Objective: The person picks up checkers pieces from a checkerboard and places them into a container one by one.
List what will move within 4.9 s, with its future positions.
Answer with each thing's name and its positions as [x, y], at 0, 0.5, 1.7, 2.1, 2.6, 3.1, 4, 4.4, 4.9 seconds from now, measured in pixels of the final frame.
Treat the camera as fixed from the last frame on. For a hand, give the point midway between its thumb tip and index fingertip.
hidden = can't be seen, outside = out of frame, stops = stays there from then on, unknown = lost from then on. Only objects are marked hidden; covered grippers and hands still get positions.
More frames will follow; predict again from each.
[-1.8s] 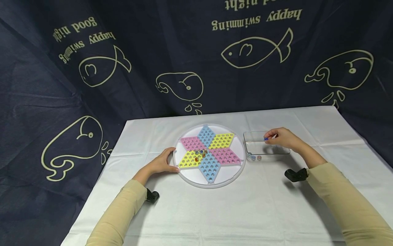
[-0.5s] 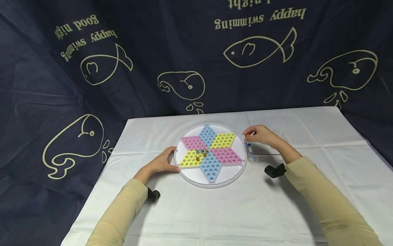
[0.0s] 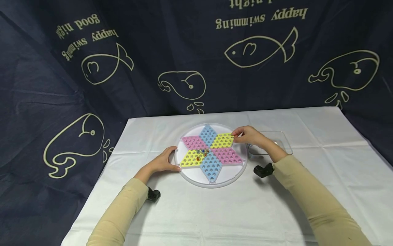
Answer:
red-orange glass marble: [207, 152] [207, 152] [207, 152] [207, 152] [207, 150] [208, 150] [217, 146] [223, 143] [232, 139]
right hand: [237, 138] [228, 140] [211, 148] [210, 151] [211, 153] [212, 154] [221, 148] [226, 145] [236, 141]

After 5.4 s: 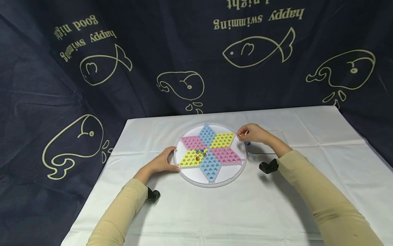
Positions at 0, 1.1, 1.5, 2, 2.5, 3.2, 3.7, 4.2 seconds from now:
red-orange glass marble: [238, 136] [255, 135] [261, 135] [268, 136] [250, 148] stops
right hand: [243, 138] [258, 137] [265, 137] [270, 137] [269, 136] [244, 134] [224, 138] [214, 146]

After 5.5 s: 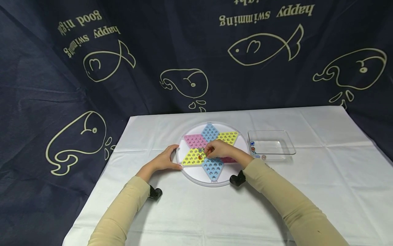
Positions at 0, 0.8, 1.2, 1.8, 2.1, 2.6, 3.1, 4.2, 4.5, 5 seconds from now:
amber glass marble: [207, 153] [209, 151] [213, 150] [220, 147] [225, 145] [233, 143] [239, 140] [259, 138] [264, 138] [272, 140]
right hand: [211, 156] [213, 156] [217, 153] [224, 149] [228, 147] [236, 144] [242, 142] [260, 139] [265, 140] [272, 140]

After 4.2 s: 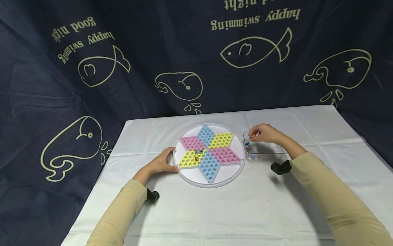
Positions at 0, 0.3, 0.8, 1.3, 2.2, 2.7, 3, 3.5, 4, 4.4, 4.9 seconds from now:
amber glass marble: [250, 137] [255, 137] [262, 138] [249, 146] stops
blue glass marble: [201, 152] [201, 152] [201, 152] [201, 152] [201, 152] [201, 152] [201, 152] [200, 151] [201, 151] [204, 148] [214, 142]
right hand: [254, 139] [259, 139] [266, 140] [269, 140] [233, 137] [209, 146] [204, 150] [204, 154] [204, 154] [207, 151] [216, 144]

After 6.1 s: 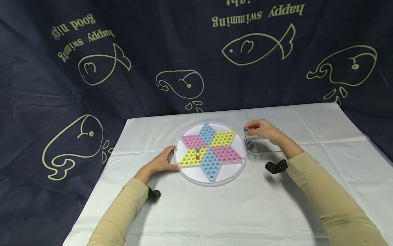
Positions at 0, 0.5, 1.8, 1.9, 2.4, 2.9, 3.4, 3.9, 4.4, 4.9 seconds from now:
blue glass marble: [246, 129] [253, 127] [254, 150] stops
right hand: [249, 131] [255, 129] [271, 131] [271, 131] [260, 130] [236, 132] [219, 137] [210, 140] [202, 147] [200, 151]

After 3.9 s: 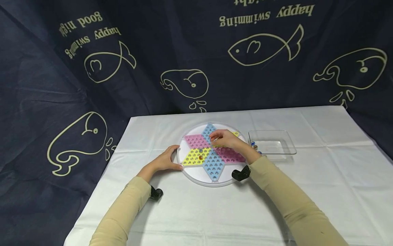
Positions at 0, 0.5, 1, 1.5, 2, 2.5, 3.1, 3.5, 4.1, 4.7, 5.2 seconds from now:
blue glass marble: [201, 150] [201, 150] [200, 150] [201, 150] [202, 148] [208, 144] [217, 137] [225, 133] [239, 129] [254, 128] [265, 128]
right hand: [214, 141] [205, 148] [204, 151] [204, 153] [206, 152] [210, 146] [219, 139] [228, 135] [242, 131] [257, 129] [267, 129]

